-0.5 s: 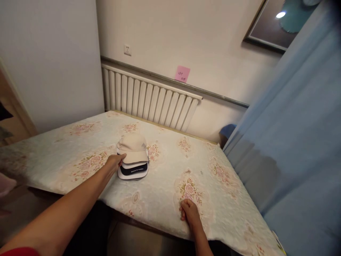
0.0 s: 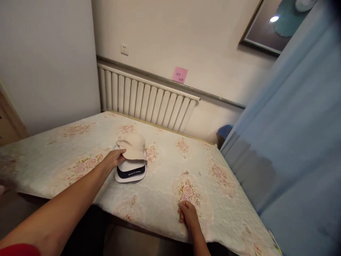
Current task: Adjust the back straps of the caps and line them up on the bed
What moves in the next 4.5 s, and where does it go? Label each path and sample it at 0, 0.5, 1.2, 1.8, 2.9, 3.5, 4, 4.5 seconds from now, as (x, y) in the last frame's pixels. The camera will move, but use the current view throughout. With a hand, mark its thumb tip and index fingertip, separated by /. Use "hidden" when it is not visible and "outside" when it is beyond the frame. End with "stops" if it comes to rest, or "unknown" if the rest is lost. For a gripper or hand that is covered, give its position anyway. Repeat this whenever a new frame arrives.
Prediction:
beige baseball cap: (133, 146) (144, 137) (173, 187) (171, 203) (171, 212) (175, 210) (177, 210) (174, 207)
left hand: (127, 149)/(127, 148) (137, 144)/(133, 142) (166, 196)/(167, 177) (165, 194)/(168, 186) (168, 207)/(170, 188) (175, 210)/(174, 184) (175, 203)/(178, 192) (164, 196)/(167, 185)
right hand: (180, 203)/(181, 210) (181, 203)/(180, 209) (193, 204)/(181, 202) (181, 218)/(174, 213) (175, 224)/(169, 217) unknown

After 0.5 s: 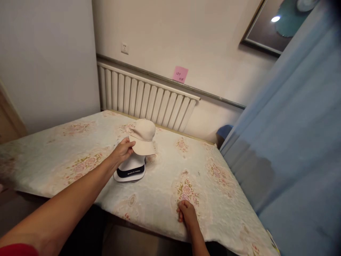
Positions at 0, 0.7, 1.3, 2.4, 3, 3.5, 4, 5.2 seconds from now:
beige baseball cap: (143, 137) (172, 186) (170, 202) (170, 212) (174, 210) (176, 210) (173, 207) (176, 219)
left hand: (136, 144)/(132, 142) (165, 196)/(166, 177) (164, 194)/(167, 186) (166, 207)/(169, 188) (174, 210)/(173, 184) (173, 203)/(177, 192) (163, 196)/(166, 185) (175, 213)/(175, 203)
right hand: (179, 203)/(179, 209) (192, 203)/(180, 202) (180, 218)/(172, 213) (174, 223)/(168, 217) unknown

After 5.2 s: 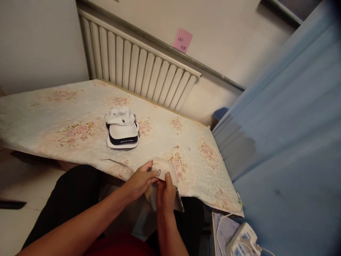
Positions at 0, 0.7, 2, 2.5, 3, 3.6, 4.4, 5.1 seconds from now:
beige baseball cap: (161, 176) (163, 176) (162, 181) (165, 173) (166, 168) (163, 171) (162, 169) (164, 166)
left hand: (161, 171)/(162, 164) (155, 174)/(157, 171) (140, 186)/(137, 183) (144, 165)/(148, 166) (153, 166)/(152, 165) (155, 165)/(152, 168) (153, 170)/(150, 175) (155, 166)/(155, 169)
right hand: (168, 172)/(170, 164) (170, 172)/(174, 164) (174, 169)/(174, 168) (177, 156)/(176, 158) (168, 153)/(169, 156) (160, 155)/(161, 159) (157, 161)/(158, 160) (168, 159)/(169, 155)

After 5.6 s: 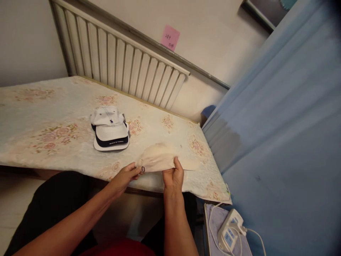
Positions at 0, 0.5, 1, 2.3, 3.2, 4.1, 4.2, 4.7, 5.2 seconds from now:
beige baseball cap: (161, 158) (159, 161) (163, 160) (157, 161) (157, 161) (157, 163) (157, 163) (157, 161) (154, 160)
left hand: (144, 167)/(144, 170) (146, 171)/(146, 172) (152, 171)/(152, 172) (144, 169)/(141, 171) (142, 172)/(139, 171) (142, 172)/(140, 172) (142, 172)/(140, 172) (143, 173)/(140, 172) (142, 170)/(140, 173)
right hand: (175, 156)/(174, 150) (170, 163)/(169, 157) (154, 168)/(153, 168) (149, 165)/(151, 167) (146, 166)/(149, 168) (147, 166)/(149, 167) (149, 167)/(152, 167) (146, 171)/(144, 165) (146, 168)/(143, 164)

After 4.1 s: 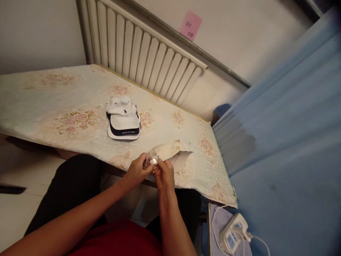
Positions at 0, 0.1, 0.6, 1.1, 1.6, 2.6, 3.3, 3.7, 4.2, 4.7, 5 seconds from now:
left hand: (153, 164)/(150, 163) (153, 164)/(150, 163) (154, 164)/(151, 164) (153, 162)/(151, 164) (152, 161)/(147, 164) (149, 164)/(149, 161) (152, 167)/(153, 163) (151, 160)/(156, 154) (150, 165)/(154, 161) (163, 168)/(169, 168) (164, 160)/(164, 160)
right hand: (158, 159)/(159, 160) (160, 159)/(162, 160) (157, 163)/(155, 157) (158, 160)/(154, 156) (154, 163)/(152, 159) (156, 161)/(155, 159) (152, 163)/(157, 158) (155, 166)/(159, 159) (157, 169)/(160, 162) (158, 170)/(159, 162) (169, 170)/(168, 163)

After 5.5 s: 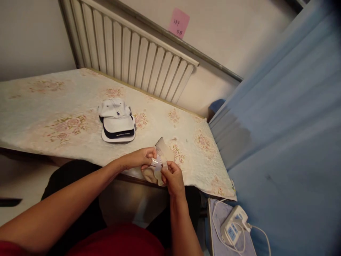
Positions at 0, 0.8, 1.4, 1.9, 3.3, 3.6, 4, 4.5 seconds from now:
right hand: (161, 168)/(162, 167) (159, 166)/(159, 164) (164, 167)/(165, 172) stops

